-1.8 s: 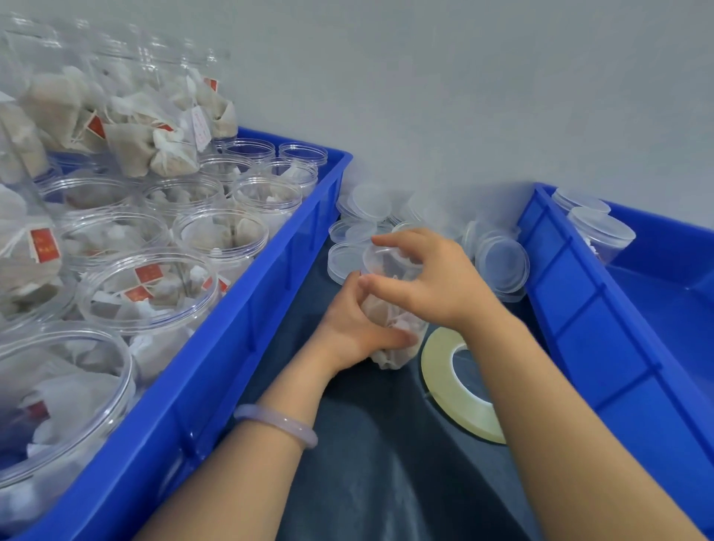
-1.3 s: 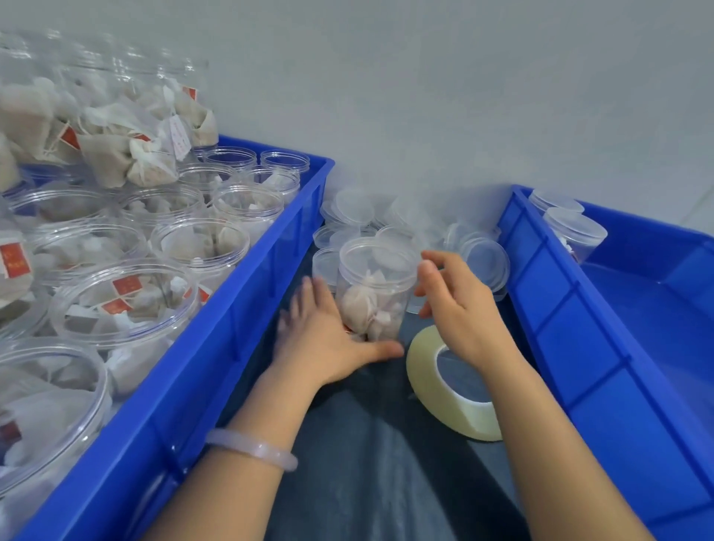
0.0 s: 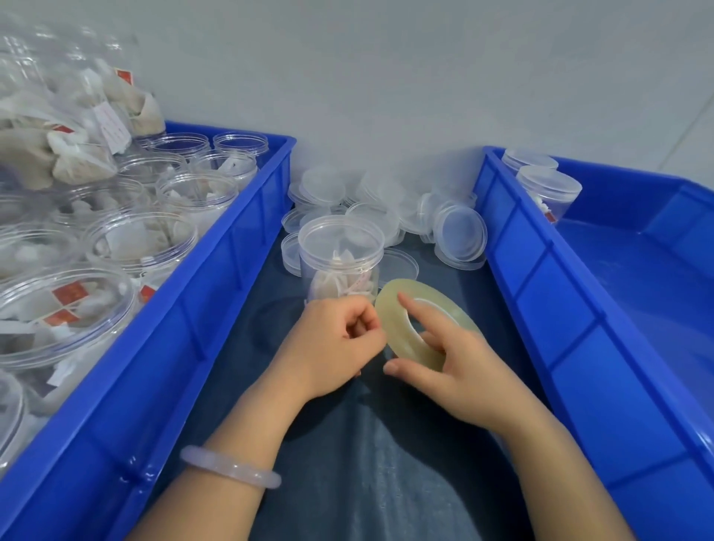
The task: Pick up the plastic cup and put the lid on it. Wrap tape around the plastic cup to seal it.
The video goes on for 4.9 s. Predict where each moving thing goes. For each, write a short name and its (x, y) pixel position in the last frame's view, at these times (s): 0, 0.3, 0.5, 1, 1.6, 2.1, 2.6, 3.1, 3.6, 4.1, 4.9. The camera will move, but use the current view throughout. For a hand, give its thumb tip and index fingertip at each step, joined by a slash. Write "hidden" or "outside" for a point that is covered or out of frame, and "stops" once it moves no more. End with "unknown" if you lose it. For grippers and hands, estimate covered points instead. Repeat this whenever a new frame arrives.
clear plastic cup of tea bags: (341, 273) (341, 273) (341, 273) (354, 288) (351, 292) (348, 296) (336, 303) (346, 311) (330, 305) (344, 324) (319, 314)
translucent round plastic lid: (340, 239) (340, 239) (340, 239) (349, 238) (349, 245) (343, 245) (328, 248) (342, 257) (324, 245) (342, 252) (314, 246)
yellowish roll of clear tape: (430, 327) (432, 293) (429, 249) (467, 282) (444, 269) (435, 264) (422, 257) (419, 266) (421, 259) (429, 254) (411, 257)
left hand: (382, 329)/(378, 338) (390, 302)/(382, 314) (378, 276)/(365, 287) (381, 261)/(368, 239) (391, 283)/(363, 250) (375, 268)/(359, 246) (353, 271)/(335, 252) (394, 303)/(352, 274) (358, 286)/(291, 216) (350, 272)/(314, 229) (342, 257)/(296, 223)
right hand: (379, 369)/(393, 289) (403, 321)/(399, 268) (397, 275)/(393, 278) (406, 269)/(408, 277) (374, 271)/(381, 274) (363, 266)/(378, 269) (373, 269)/(389, 257) (372, 273)/(385, 238) (384, 264)/(381, 254) (388, 260)/(382, 253) (366, 263)/(354, 266)

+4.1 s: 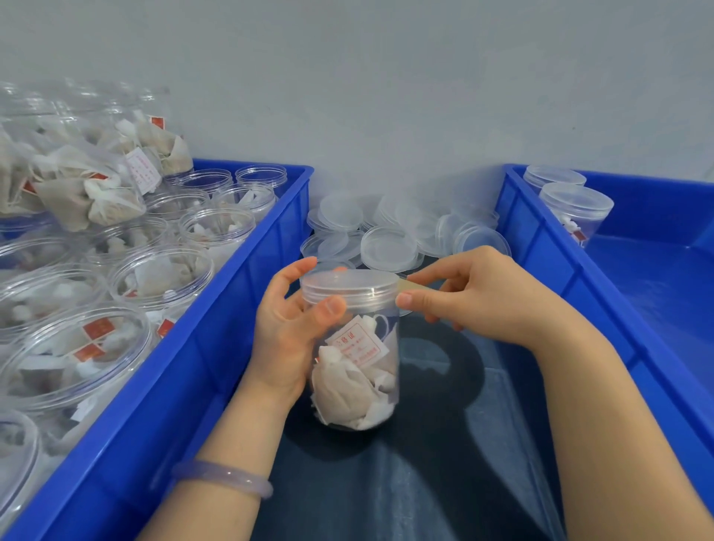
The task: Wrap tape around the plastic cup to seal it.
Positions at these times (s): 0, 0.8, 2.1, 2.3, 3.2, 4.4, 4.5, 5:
clear plastic cup of tea bags: (354, 360) (329, 349) (356, 351) (343, 359) (363, 360) (348, 358) (351, 356) (355, 332)
translucent round plastic lid: (350, 286) (324, 279) (344, 288) (333, 287) (355, 290) (343, 292) (342, 289) (381, 270)
yellowish roll of clear tape: (435, 292) (415, 301) (431, 299) (424, 302) (468, 334) (456, 328) (456, 326) (464, 325)
left hand: (354, 311)/(324, 261) (350, 292)/(308, 256) (394, 326)/(326, 256) (355, 304)/(315, 256) (380, 315)/(328, 253) (383, 331)/(335, 267) (390, 317)/(338, 266) (400, 303)/(417, 261)
right hand: (398, 294)/(394, 283) (373, 299)/(361, 302) (376, 315)/(382, 286) (390, 308)/(383, 280) (391, 303)/(402, 272) (378, 306)/(387, 275) (380, 303)/(390, 274) (394, 307)/(399, 302)

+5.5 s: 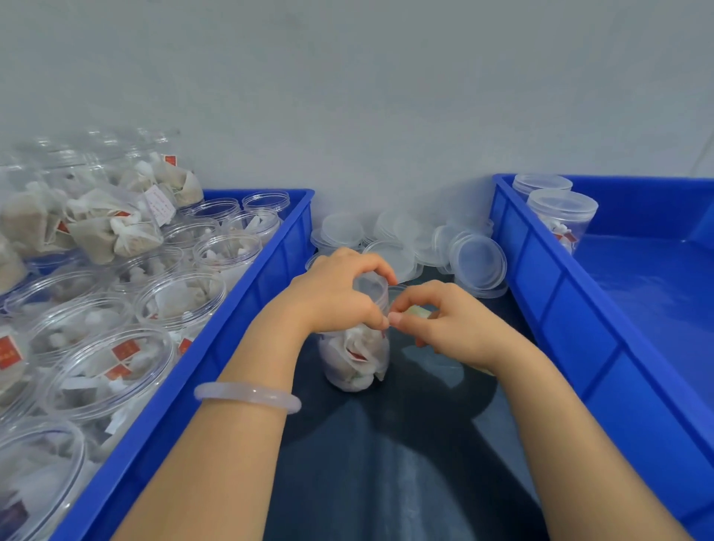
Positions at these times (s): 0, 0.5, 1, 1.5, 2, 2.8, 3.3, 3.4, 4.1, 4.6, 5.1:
clear plastic cup of tea bags: (354, 341) (351, 341) (352, 345) (354, 352) (352, 352) (351, 358) (352, 364) (348, 364) (348, 368) (338, 345) (359, 348)
translucent round plastic lid: (363, 289) (357, 289) (359, 293) (363, 298) (358, 301) (360, 301) (373, 300) (366, 301) (378, 299) (361, 285) (357, 301)
yellowish roll of clear tape: (441, 332) (431, 319) (420, 312) (420, 309) (415, 308) (413, 313) (415, 308) (415, 306) (475, 361) (483, 351) (450, 354)
left hand: (390, 325)/(405, 284) (400, 322)/(406, 288) (391, 333)/(403, 278) (406, 313)/(402, 267) (400, 338)/(381, 263) (398, 331)/(397, 275) (398, 303)/(401, 284) (390, 304)/(392, 290) (397, 309)/(392, 303) (387, 291)/(377, 294) (332, 267)/(346, 265)
right hand: (384, 317)/(386, 327) (375, 310)/(379, 300) (375, 316)/(398, 279) (387, 309)/(390, 290) (373, 320)/(380, 282) (376, 321)/(380, 293) (385, 312)/(395, 304) (383, 316)/(391, 312) (408, 329)/(405, 340) (429, 339)/(421, 336) (371, 345)/(390, 286)

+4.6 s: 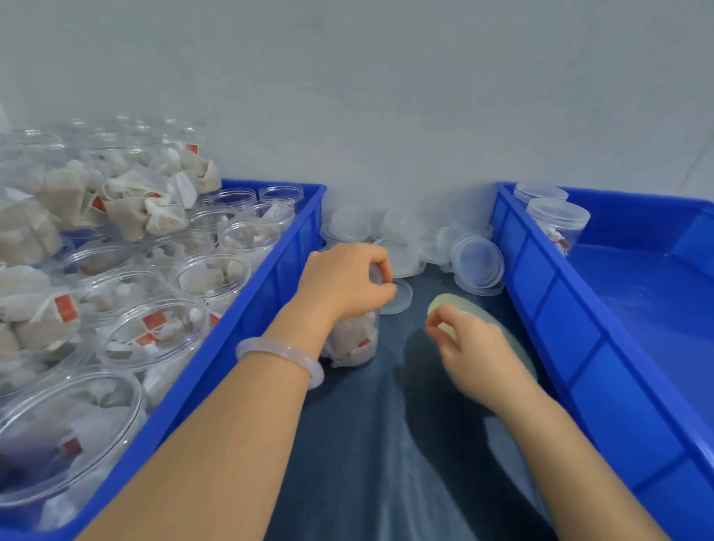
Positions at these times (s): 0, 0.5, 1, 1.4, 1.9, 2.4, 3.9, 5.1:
clear plastic cup of tea bags: (350, 327) (370, 331) (372, 330) (375, 328) (373, 328) (374, 328) (375, 327) (371, 335)
translucent round plastic lid: (374, 274) (369, 289) (373, 290) (374, 289) (373, 288) (373, 288) (374, 287) (372, 298)
yellowish roll of clear tape: (482, 338) (452, 333) stops
left hand: (397, 281)/(389, 282) (350, 256)/(361, 255) (335, 258)/(364, 261) (337, 265)/(360, 259) (338, 268)/(359, 259) (340, 269)/(358, 259) (339, 267)/(359, 258) (338, 243)/(366, 266)
right hand: (433, 326)/(426, 324) (383, 326)/(401, 276) (393, 321)/(393, 268) (398, 315)/(398, 297) (410, 309)/(403, 313) (395, 317)/(401, 308) (408, 310)/(406, 311) (402, 242)/(382, 253)

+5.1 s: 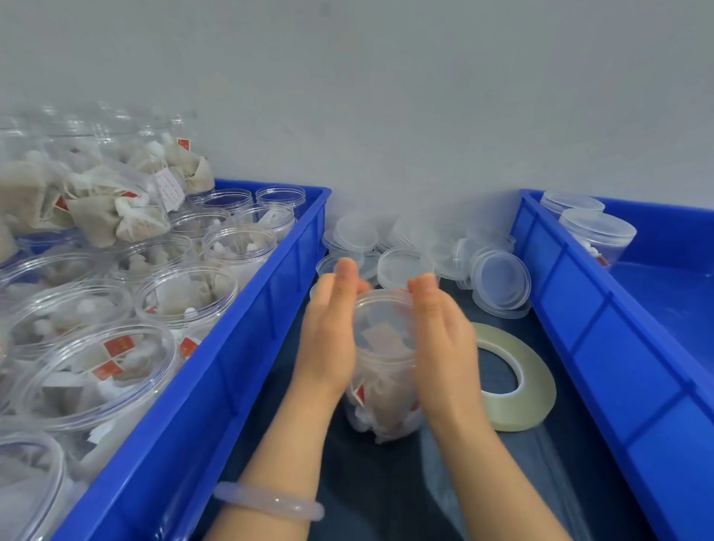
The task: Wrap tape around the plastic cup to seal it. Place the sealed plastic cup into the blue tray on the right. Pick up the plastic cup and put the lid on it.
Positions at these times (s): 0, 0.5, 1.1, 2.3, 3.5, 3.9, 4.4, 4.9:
clear plastic cup of tea bags: (385, 377) (384, 382) (418, 341) (614, 287) (158, 181) (362, 214) (356, 324) (380, 338)
translucent round plastic lid: (385, 325) (382, 329) (425, 286) hidden hidden (636, 255) stops
clear plastic cup of tea bags: (108, 187) (108, 187) (108, 187) hidden (119, 157) (339, 193) (356, 324) (380, 338)
translucent round plastic lid: (405, 270) (405, 270) (405, 270) (405, 270) (405, 270) (404, 271) (403, 271) (440, 271)
left hand: (347, 260)/(378, 285) (365, 290)/(389, 282) (387, 258)/(418, 242) (598, 234)/(589, 247) (151, 126)/(147, 121) (370, 135)/(349, 128) (323, 269)/(334, 255) (320, 269)/(363, 265)
right hand: (431, 262)/(400, 272) (417, 297)/(385, 291) (458, 266)/(425, 251) (627, 221)/(631, 250) (175, 183)/(183, 123) (345, 195)/(384, 154) (409, 313)/(395, 288) (474, 248)/(454, 256)

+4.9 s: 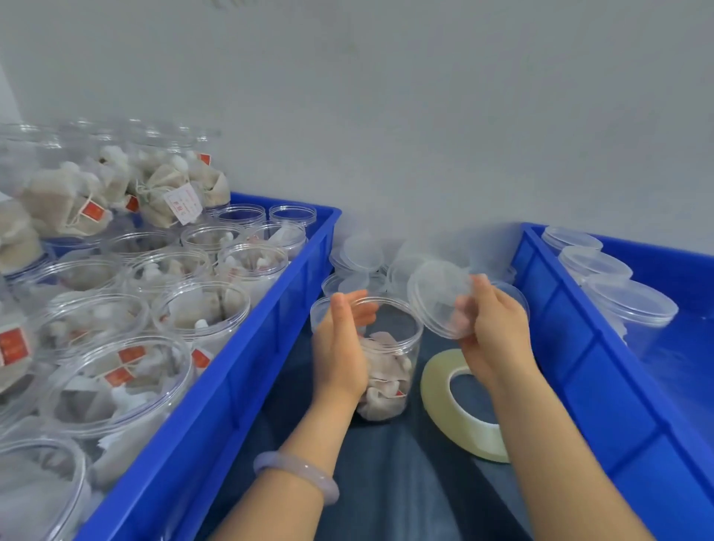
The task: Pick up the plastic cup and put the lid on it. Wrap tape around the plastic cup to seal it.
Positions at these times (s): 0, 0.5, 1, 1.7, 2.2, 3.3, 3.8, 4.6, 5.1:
clear plastic cup of tea bags: (383, 363) (385, 371) (387, 375) (386, 376) (387, 379) (380, 358) (384, 353) stops
clear plastic cup of tea bags: (383, 363) (384, 370) (386, 375) (386, 377) (387, 380) (381, 358) (384, 353) stops
translucent round plastic lid: (443, 299) (384, 316) (382, 321) (385, 326) (386, 329) (379, 314) stops
left hand: (330, 293)/(370, 290) (333, 298)/(380, 299) (343, 306)/(378, 300) (321, 308)/(375, 315) (331, 301)/(383, 308) (321, 316)/(350, 319) (386, 361)/(384, 382) (426, 396)/(429, 374) (419, 396)/(424, 404)
right hand: (477, 280)/(457, 286) (382, 292)/(366, 280) (348, 359)/(357, 289) (363, 364)/(393, 314) (353, 356)/(364, 300) (467, 365)/(463, 382) (424, 419)/(442, 405) (431, 404)/(438, 369) (428, 409)/(432, 373)

